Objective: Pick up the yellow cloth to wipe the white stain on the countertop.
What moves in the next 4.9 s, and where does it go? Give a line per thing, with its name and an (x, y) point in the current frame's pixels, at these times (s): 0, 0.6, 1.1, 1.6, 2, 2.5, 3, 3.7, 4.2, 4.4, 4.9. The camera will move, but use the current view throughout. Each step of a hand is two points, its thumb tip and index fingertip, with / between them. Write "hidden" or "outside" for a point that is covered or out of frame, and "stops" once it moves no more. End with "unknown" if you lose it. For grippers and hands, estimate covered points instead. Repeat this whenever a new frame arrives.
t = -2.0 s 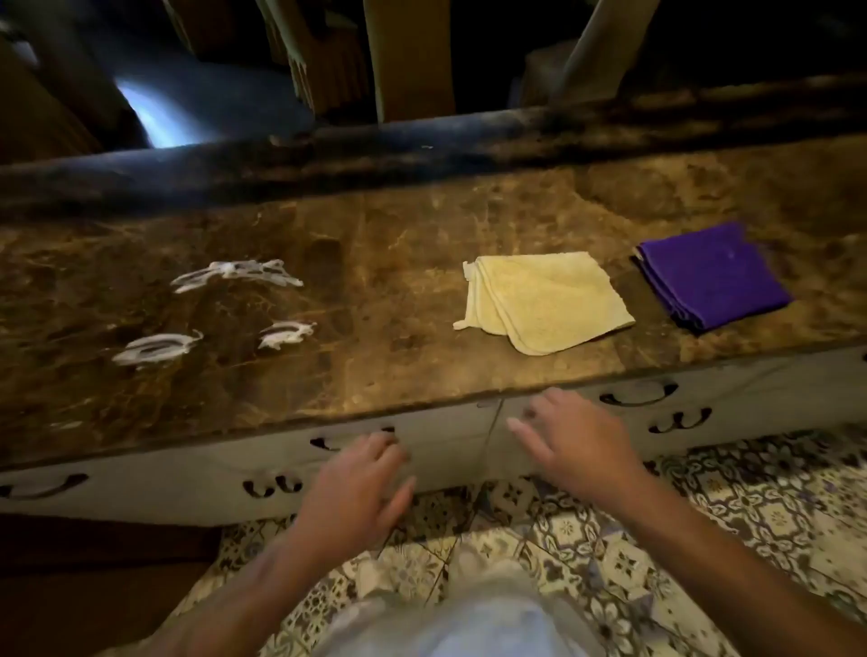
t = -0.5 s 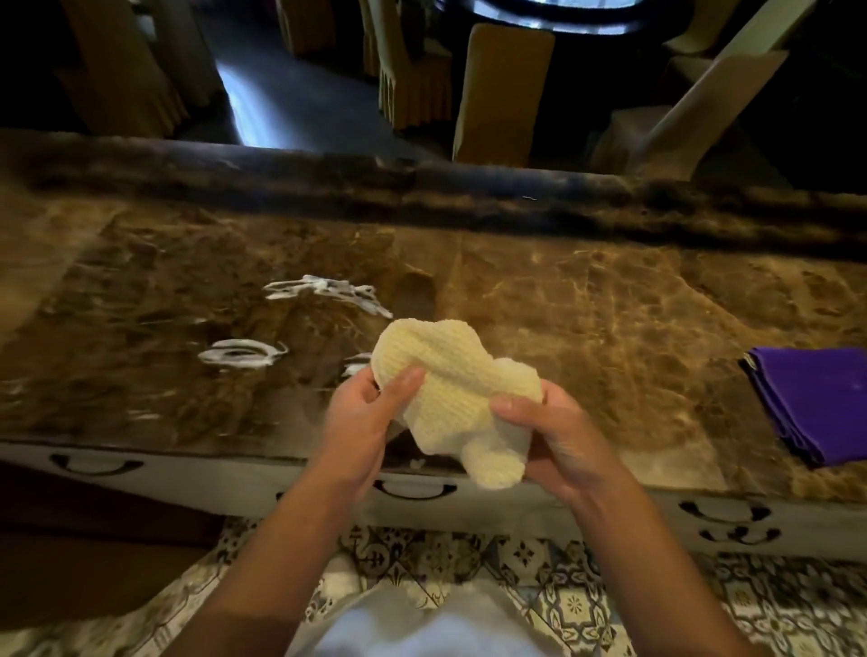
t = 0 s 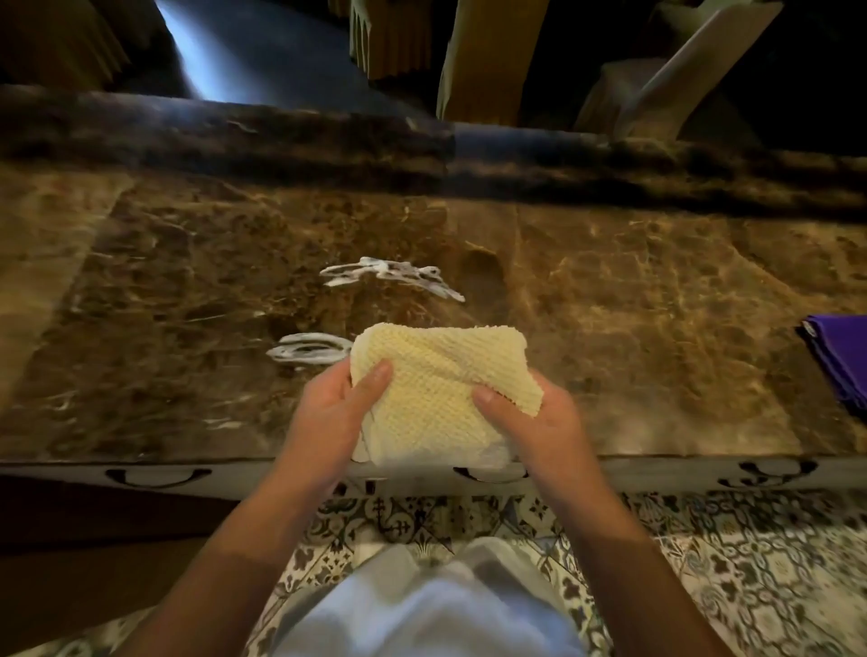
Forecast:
yellow cloth: (440, 393) (538, 263) (510, 330) (453, 238) (454, 354) (428, 286) (382, 288) (437, 308) (383, 228) (354, 281) (437, 386)
left hand: (384, 367)/(398, 353) (296, 296)/(294, 283) (225, 314)/(194, 286) (224, 311)/(192, 284) (224, 313)/(192, 285) (221, 312)/(189, 283) (218, 319)/(196, 286) (181, 339)/(158, 308) (179, 339)/(156, 306) (179, 339)/(159, 307) (174, 345)/(158, 310)
right hand: (480, 390)/(473, 364) (543, 291)/(534, 273) (476, 332)/(503, 304) (426, 241)/(433, 218) (423, 383)/(438, 334) (394, 298)/(423, 265) (371, 310)/(362, 280) (413, 330)/(423, 293) (367, 240)/(362, 225) (354, 299)/(336, 290) (411, 401)/(433, 361)

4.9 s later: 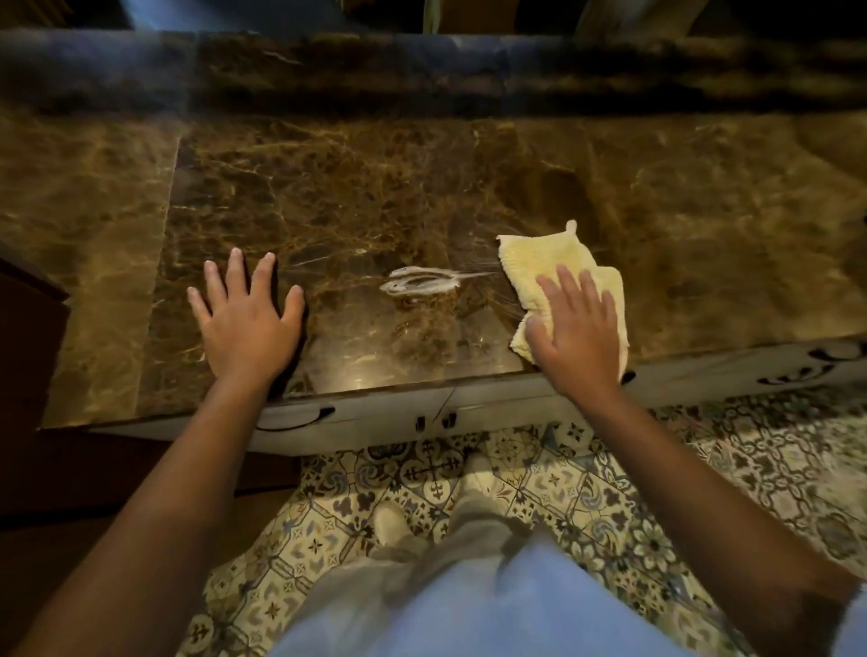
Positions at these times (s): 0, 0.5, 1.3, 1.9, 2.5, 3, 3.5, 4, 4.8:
yellow cloth: (564, 298) (473, 265) (526, 269) (458, 145) (450, 301) (570, 287) (444, 301) (487, 302) (550, 217)
left hand: (292, 288)/(262, 257) (292, 288)/(262, 256) (259, 305)/(220, 274) (257, 302)/(219, 274) (256, 304)/(220, 273) stops
right hand: (533, 317)/(541, 281) (432, 280)/(456, 243) (501, 300)/(523, 258) (442, 158)/(442, 136) (472, 323)/(447, 297) (549, 318)/(574, 284) (456, 337)/(455, 299) (456, 335)/(483, 302) (517, 243)/(546, 215)

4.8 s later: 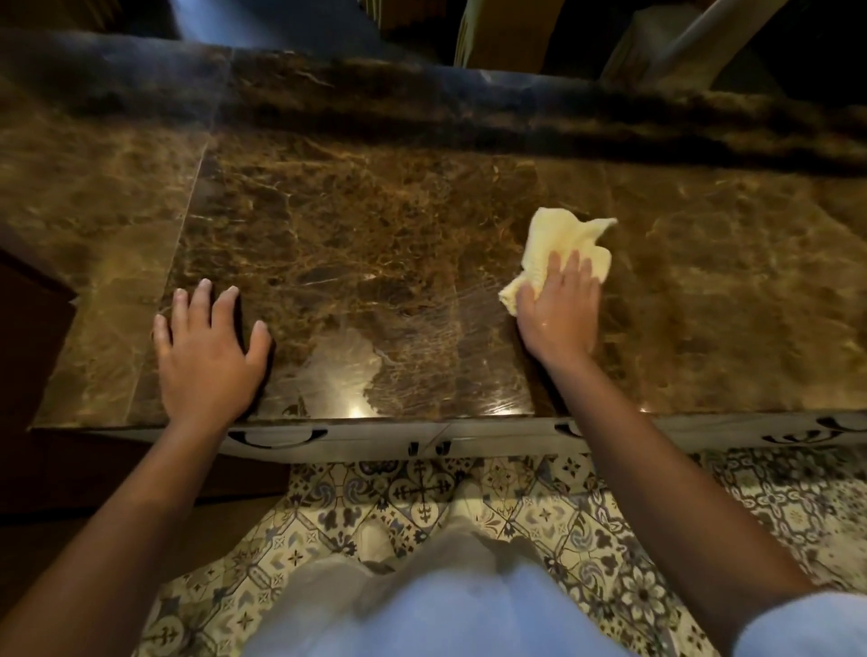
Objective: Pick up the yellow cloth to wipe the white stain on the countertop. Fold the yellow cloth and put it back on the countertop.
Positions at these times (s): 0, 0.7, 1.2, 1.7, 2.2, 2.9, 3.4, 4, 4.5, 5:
yellow cloth: (562, 260) (623, 267) (397, 282) (451, 390) (606, 381) (651, 328) (624, 249) (453, 378) (507, 357) (334, 404)
left hand: (256, 325)/(226, 292) (254, 323)/(224, 291) (255, 322)/(226, 292) (390, 364)/(398, 319) (534, 320)/(545, 321) (445, 314)/(431, 297) (309, 326)/(267, 300) (268, 347)/(250, 309) (236, 356)/(220, 316) (213, 346)/(192, 307)
right hand: (527, 283)/(558, 257) (602, 292)/(634, 273) (404, 322)/(402, 281) (481, 372)/(454, 354) (715, 386)/(626, 369) (636, 324)/(667, 298) (603, 227)/(621, 205) (446, 387)/(418, 358) (481, 354)/(507, 315) (335, 428)/(312, 406)

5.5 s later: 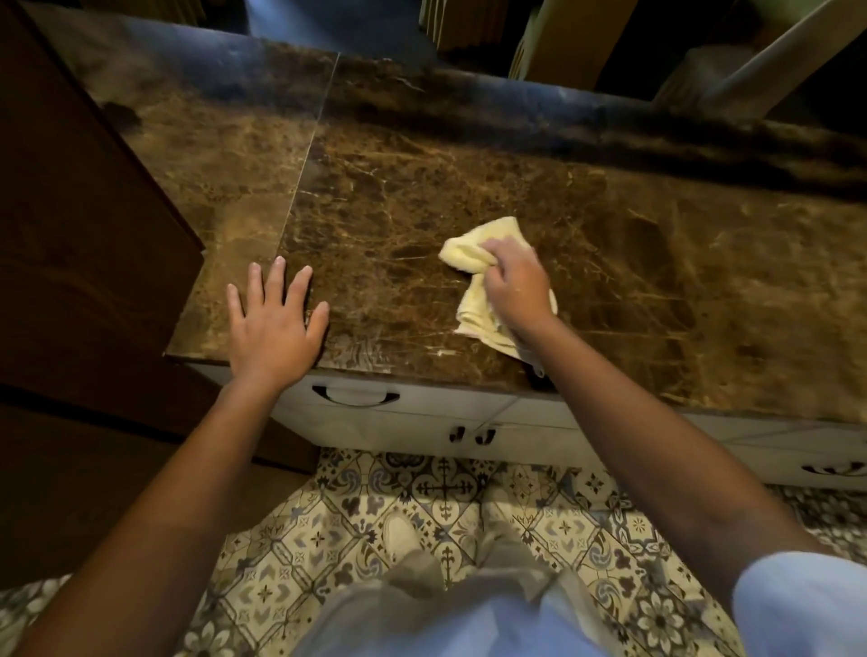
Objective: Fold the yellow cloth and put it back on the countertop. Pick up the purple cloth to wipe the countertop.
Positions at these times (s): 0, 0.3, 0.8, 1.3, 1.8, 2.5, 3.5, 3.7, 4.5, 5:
yellow cloth: (496, 287) (439, 390) (803, 420) outside outside outside outside outside (848, 351) (848, 351)
left hand: (320, 303)/(301, 269) (328, 305)/(311, 275) (793, 464)/(746, 421) outside outside outside outside outside/(841, 320) outside outside
right hand: (492, 273)/(478, 255) (448, 402)/(419, 390) (814, 408)/(844, 371) outside outside outside outside outside outside outside

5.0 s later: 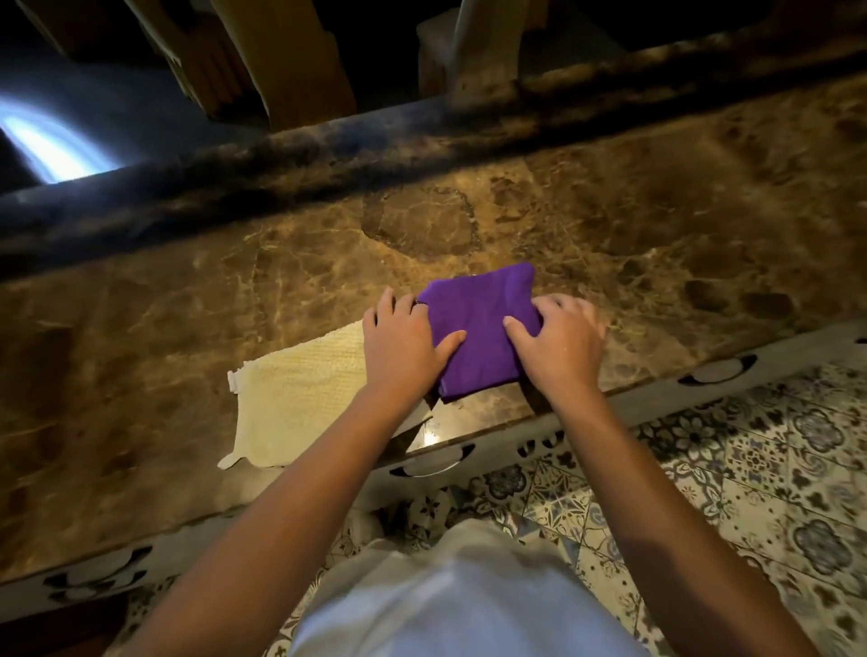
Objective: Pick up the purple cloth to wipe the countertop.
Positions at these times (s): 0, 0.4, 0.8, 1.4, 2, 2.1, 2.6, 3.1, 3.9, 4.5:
purple cloth: (480, 329) (475, 311) (319, 410) outside outside outside outside outside (51, 310) outside
left hand: (462, 331)/(422, 317) (420, 300)/(433, 326) (245, 456)/(266, 420) outside outside outside outside outside outside outside
right hand: (509, 315)/(531, 303) (495, 306)/(501, 285) (304, 429)/(296, 378) outside outside outside outside outside outside/(6, 285) outside

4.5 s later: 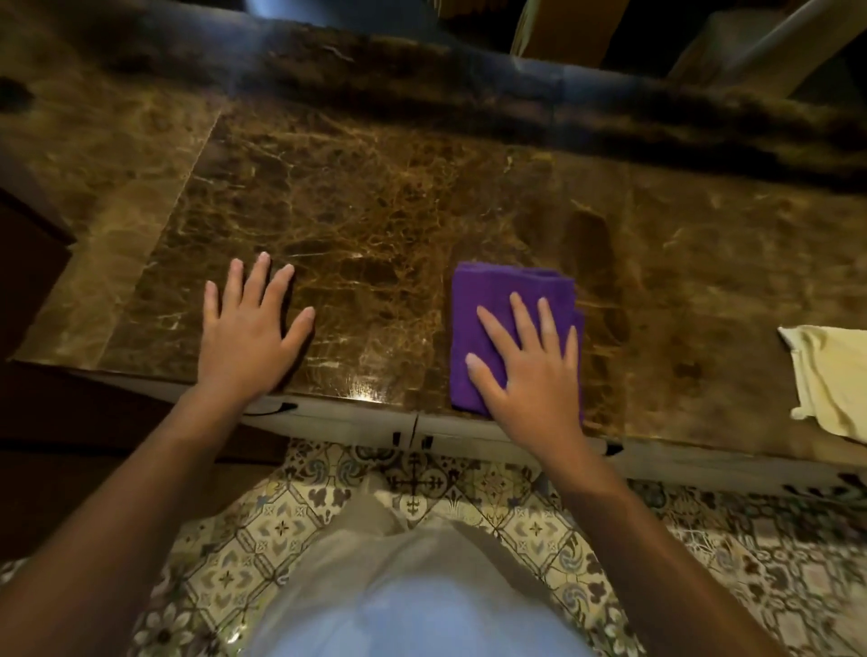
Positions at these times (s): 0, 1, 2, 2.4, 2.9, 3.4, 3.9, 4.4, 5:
purple cloth: (515, 341) (449, 235) (426, 352) (592, 384) (440, 348) (406, 395) (427, 220) (332, 301) (478, 213)
left hand: (307, 307)/(283, 266) (301, 304)/(282, 267) (298, 308)/(276, 274) (294, 305)/(267, 273) (289, 302)/(268, 271) (177, 300)/(163, 261) (174, 300)/(158, 259) (169, 305)/(156, 261) (168, 306)/(155, 265)
right hand: (472, 357)/(485, 311) (412, 249)/(424, 215) (384, 373)/(397, 331) (557, 404)/(573, 360) (405, 370)/(426, 329) (362, 402)/(398, 355) (379, 215)/(411, 183) (282, 316)/(301, 271) (431, 201)/(469, 180)

